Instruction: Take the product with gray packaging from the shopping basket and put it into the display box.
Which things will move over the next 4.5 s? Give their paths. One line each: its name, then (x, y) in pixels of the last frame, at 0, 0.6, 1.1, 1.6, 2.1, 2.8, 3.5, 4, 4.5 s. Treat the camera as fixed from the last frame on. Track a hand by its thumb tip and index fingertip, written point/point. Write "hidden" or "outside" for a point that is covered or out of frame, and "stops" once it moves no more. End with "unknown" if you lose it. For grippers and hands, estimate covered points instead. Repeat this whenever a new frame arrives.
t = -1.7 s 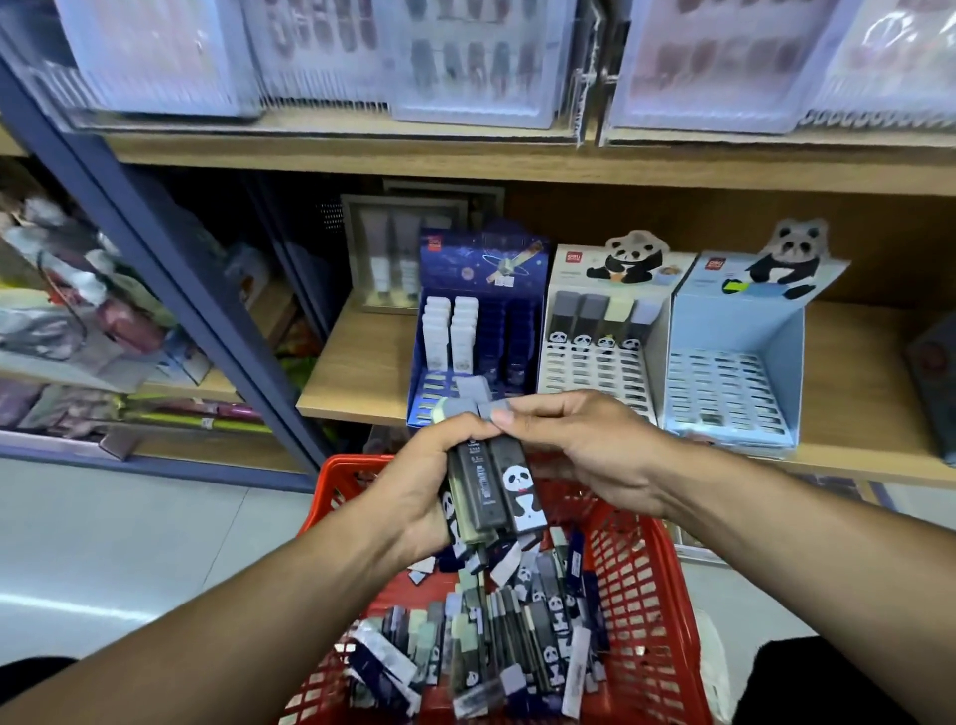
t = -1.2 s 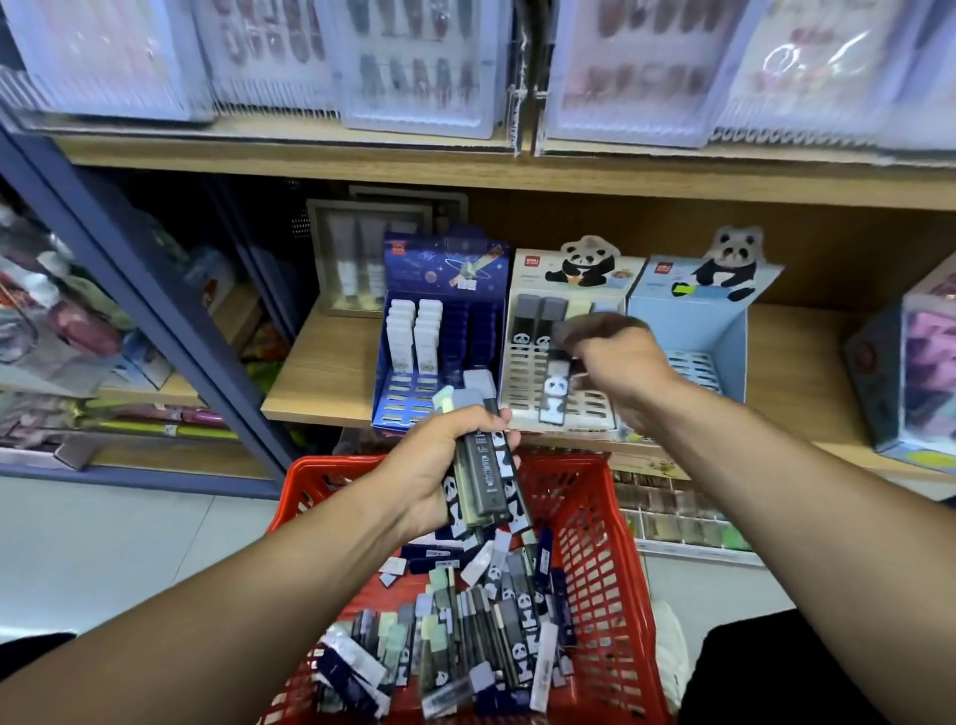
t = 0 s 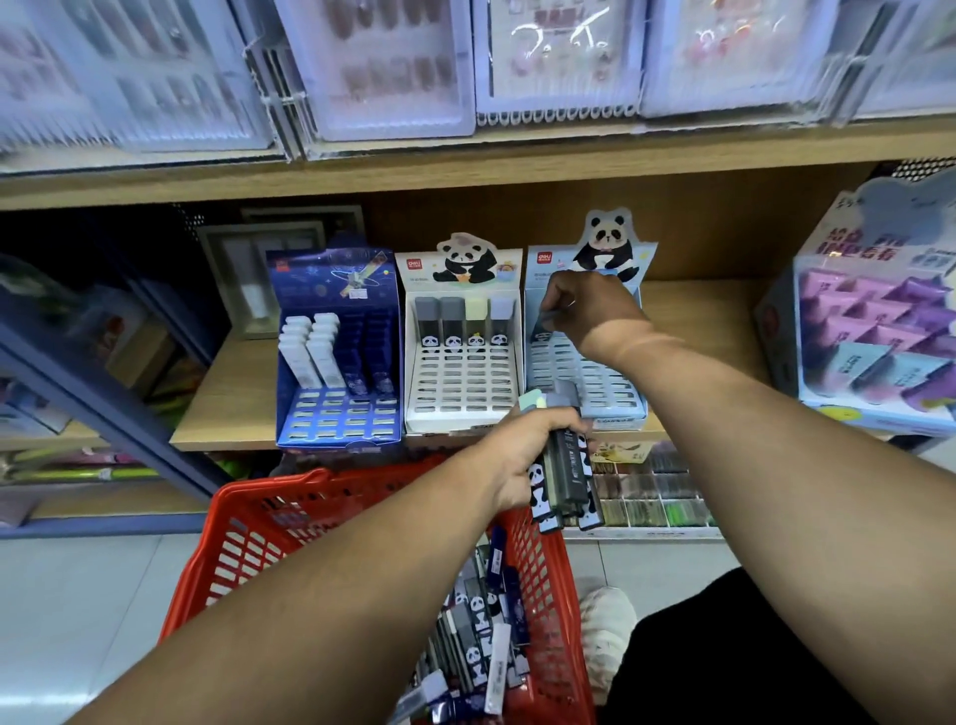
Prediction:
bunch of panda-print lead cases: (562, 460) (560, 460) (483, 450) (489, 463) (545, 462) (539, 451) (430, 488) (371, 481) (369, 481)
dark gray panda lead case: hidden hidden (484, 414) (572, 305) (561, 313) (567, 313) (561, 314) (550, 314) (550, 314)
left hand: (591, 432)/(593, 427) (592, 431)/(589, 427) (509, 411)/(518, 408) (515, 417)/(511, 423) (577, 420)/(572, 421) (567, 406)/(563, 408) (471, 450)/(472, 443) (409, 419)/(408, 436) (398, 412)/(425, 438)
right hand: (562, 315)/(549, 316) (572, 300)/(561, 304) (469, 361)/(489, 372) (583, 284)/(579, 278) (577, 307)/(560, 310) (596, 288)/(577, 294) (590, 286)/(585, 287) (381, 398)/(396, 372) (378, 444)/(399, 404)

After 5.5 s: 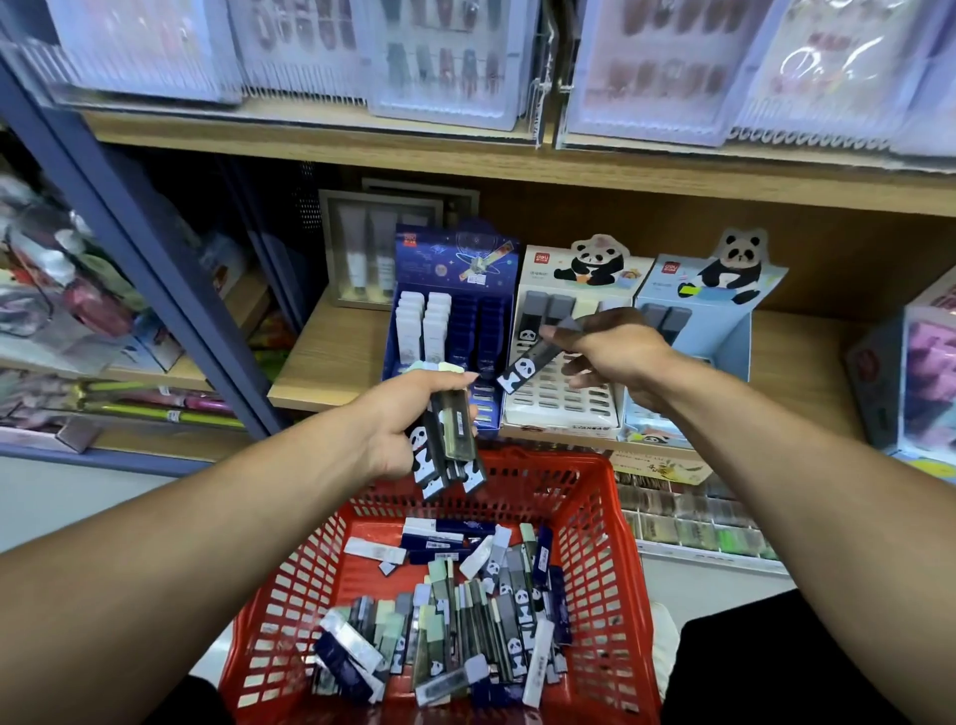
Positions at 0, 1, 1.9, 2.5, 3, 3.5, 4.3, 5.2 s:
bunch of panda-print lead cases: (445, 433) (473, 422) (503, 406) (505, 427) (509, 425) (506, 419) (488, 422) (486, 439)
gray panda lead case: (538, 357) (552, 318) (534, 320) stops
pale yellow-green panda lead case: hidden (486, 397) (522, 381) (543, 402) (587, 351) (581, 323) (558, 322) (559, 322)
lavender panda lead case: hidden hidden hidden hidden hidden hidden (501, 383) (583, 343)
left hand: (480, 381)/(477, 398) (492, 388)/(503, 390) (526, 375)/(533, 382) (544, 387)/(550, 398) (528, 381)/(531, 388) (514, 390)/(535, 390) (507, 387)/(516, 389) (511, 413)/(522, 415)
right hand: (544, 334)/(551, 342) (569, 314)/(563, 311) (559, 300)/(534, 296) (524, 361)/(533, 377) (585, 338)/(592, 344) (590, 311)/(579, 303) (582, 303)/(580, 295) (592, 313)/(592, 301)

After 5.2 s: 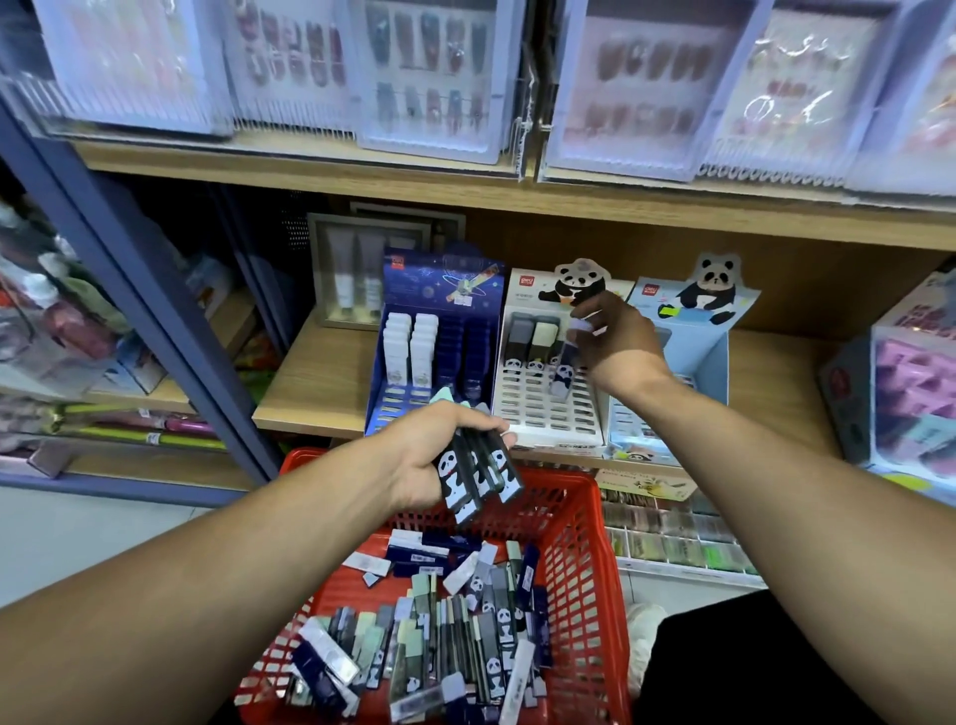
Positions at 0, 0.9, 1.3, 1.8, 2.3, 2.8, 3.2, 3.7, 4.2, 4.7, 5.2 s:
bunch of panda-print lead cases: (474, 459) (486, 462) (474, 454) (472, 456) (478, 471) (481, 462) (484, 455) (485, 455) (492, 483) (513, 467) (502, 459)
gray panda lead case: hidden (514, 452) (504, 444) (535, 405) (592, 346) (590, 349) (589, 350) (597, 352) stops
light green panda lead case: hidden hidden hidden hidden hidden hidden (511, 440) (519, 430) (675, 344) (687, 351) (682, 354)
left hand: (498, 433)/(508, 435) (512, 428)/(517, 432) (503, 420)/(508, 427) (499, 422)/(510, 426) (514, 420)/(512, 438) (505, 441)/(521, 436) (510, 440)/(533, 429) (515, 436)/(528, 427) (537, 432)/(527, 447) (545, 433)/(555, 438) (544, 429)/(553, 431)
right hand: (576, 333)/(575, 322) (590, 339)/(586, 326) (483, 374)/(505, 391) (539, 372)/(532, 370) (601, 344)/(603, 337) (612, 326)/(597, 323) (608, 332)/(603, 336) (517, 398)/(523, 407) (698, 350)/(691, 343) (695, 356)/(691, 353) (721, 342)/(699, 338)

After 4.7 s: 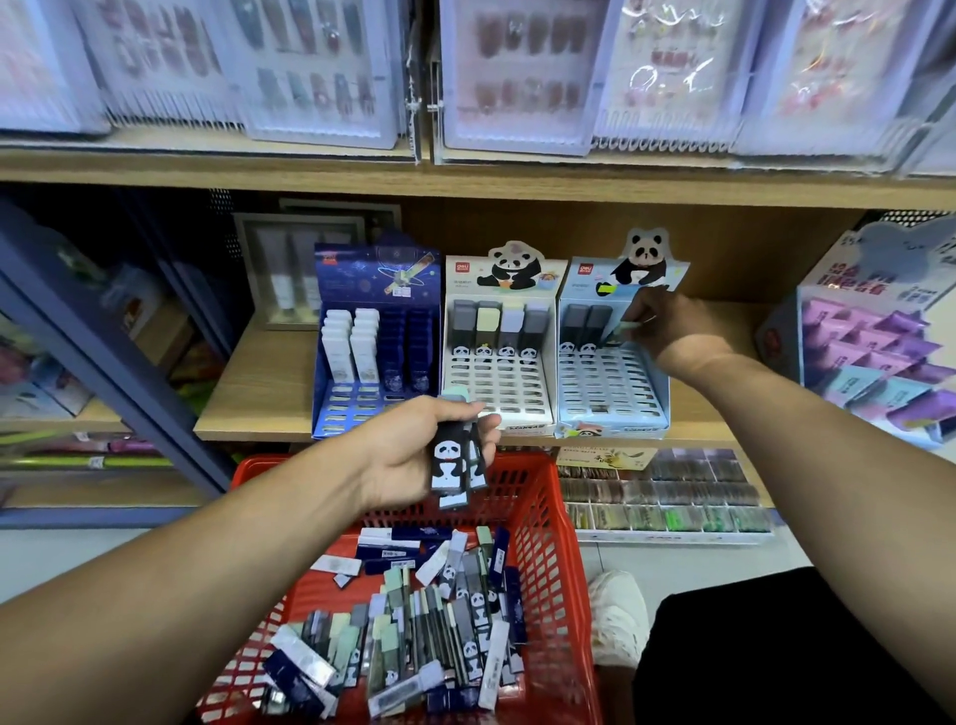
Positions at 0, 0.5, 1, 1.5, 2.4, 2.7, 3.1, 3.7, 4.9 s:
bunch of panda-print lead cases: (457, 453) (445, 446) (444, 446) (442, 438) (427, 450) (450, 459) (467, 447) (466, 450) (449, 431)
light green panda lead case: (626, 324) (621, 328) (617, 326) (613, 329) (604, 333) stops
gray panda lead case: hidden hidden hidden (459, 431) (562, 355) (644, 326) (642, 329) (642, 328) (618, 343)
gray panda lead case: hidden hidden hidden hidden hidden hidden (474, 437) (471, 436) (466, 418)
left hand: (485, 416)/(496, 421) (483, 412)/(494, 413) (480, 417)/(488, 413) (482, 413)/(495, 415) (472, 414)/(478, 412) (481, 427)/(488, 426) (501, 413)/(512, 428) (494, 413)/(504, 425) (479, 385)/(490, 398)
right hand: (633, 329)/(629, 326) (656, 313)/(637, 311) (636, 295)/(630, 298) (642, 318)/(645, 315) (578, 324)/(582, 323) (647, 325)/(641, 318) (653, 330)/(645, 327) (658, 311)/(649, 312) (493, 348)/(497, 360)

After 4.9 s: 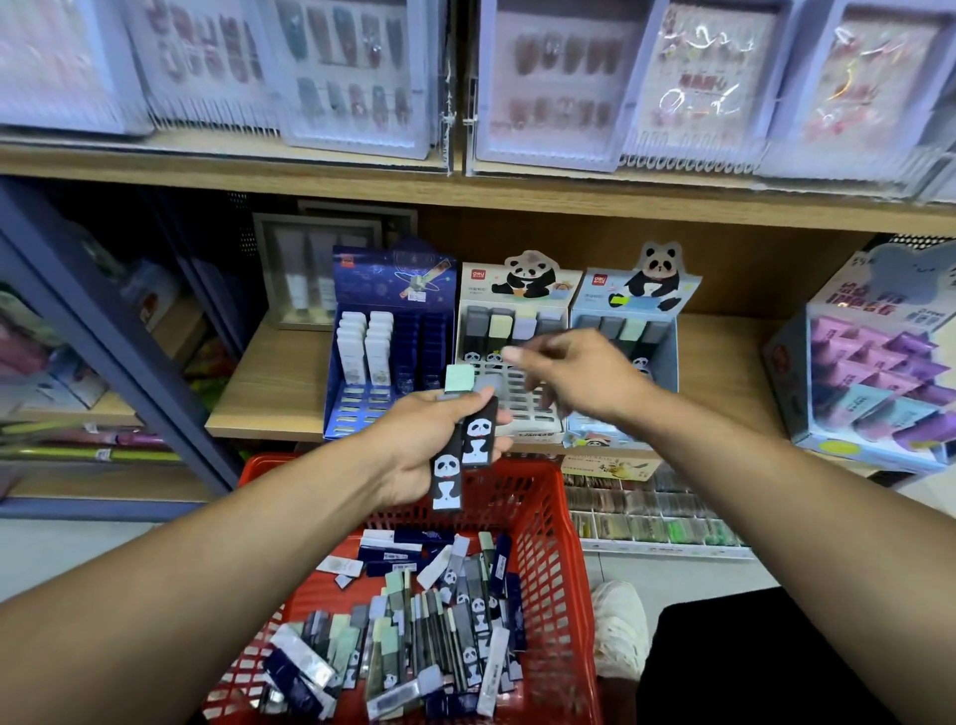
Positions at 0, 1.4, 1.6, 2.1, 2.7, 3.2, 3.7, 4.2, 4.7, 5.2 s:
bunch of panda-print lead cases: (463, 437) (377, 467) (374, 464) (402, 461) (409, 460) (456, 456) (467, 442) (471, 450) hidden hidden
gray panda lead case: (480, 425) (559, 490) (560, 484) (563, 340) (566, 345) (569, 344) (564, 345) stops
gray panda lead case: hidden hidden hidden hidden hidden hidden hidden (499, 431) (607, 364) (590, 347)
light green panda lead case: hidden hidden hidden hidden hidden hidden hidden (474, 445) (494, 451) (485, 430)
left hand: (494, 392)/(504, 405) (412, 440)/(388, 414) (407, 434)/(385, 415) (436, 434)/(403, 390) (442, 426)/(416, 393) (488, 417)/(482, 401) (483, 413)/(475, 404) (525, 430)/(511, 426) (497, 445)/(508, 442) (490, 427)/(504, 417)
right hand: (509, 356)/(512, 367) (567, 469)/(572, 417) (568, 463)/(565, 426) (599, 354)/(556, 331) (587, 350)/(567, 334) (604, 341)/(574, 334) (609, 357)/(579, 343) (513, 416)/(520, 429) (643, 364)/(630, 349) (626, 368)/(599, 355)

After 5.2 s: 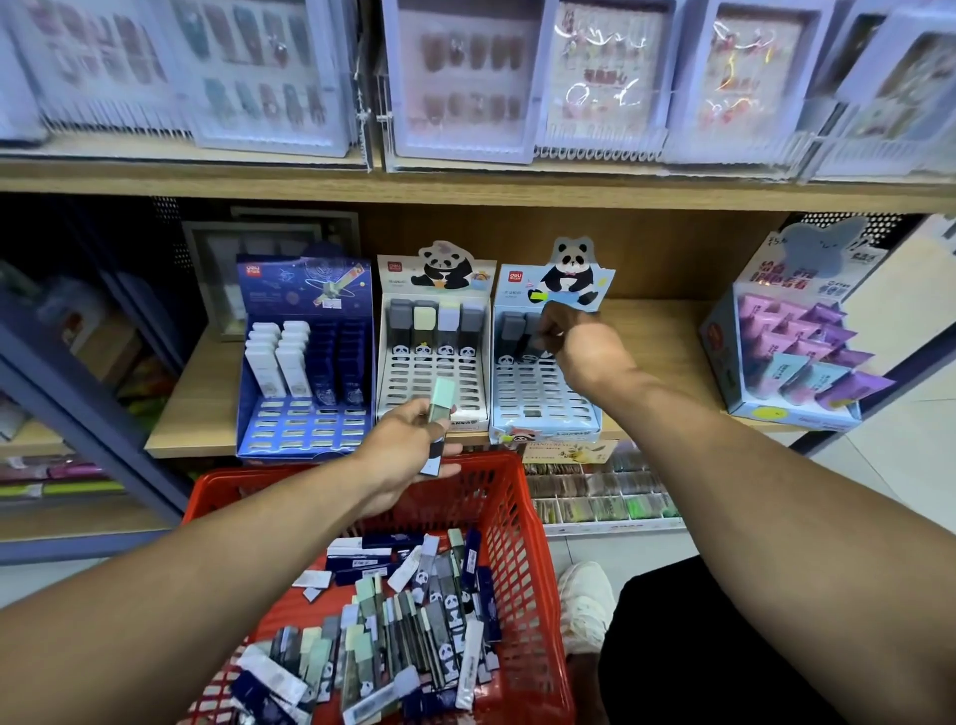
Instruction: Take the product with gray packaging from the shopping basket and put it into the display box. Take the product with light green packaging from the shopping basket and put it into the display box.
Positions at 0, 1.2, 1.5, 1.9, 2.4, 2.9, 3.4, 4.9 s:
light green panda lead case: (438, 425) (519, 365) (567, 342) (565, 342) (559, 341) stops
left hand: (444, 421)/(457, 410) (471, 422)/(462, 388) (453, 470)/(444, 405) (458, 476)/(448, 418) (456, 480)/(450, 417) (451, 481)/(446, 416) (437, 550)/(418, 544) (370, 672)/(360, 615)
right hand: (571, 354)/(544, 343) (527, 348)/(531, 340) (587, 358)/(566, 349) (576, 345)/(564, 344) (580, 325)/(567, 325) (601, 350)/(567, 332) (448, 427)/(442, 433) (400, 656)/(413, 616)

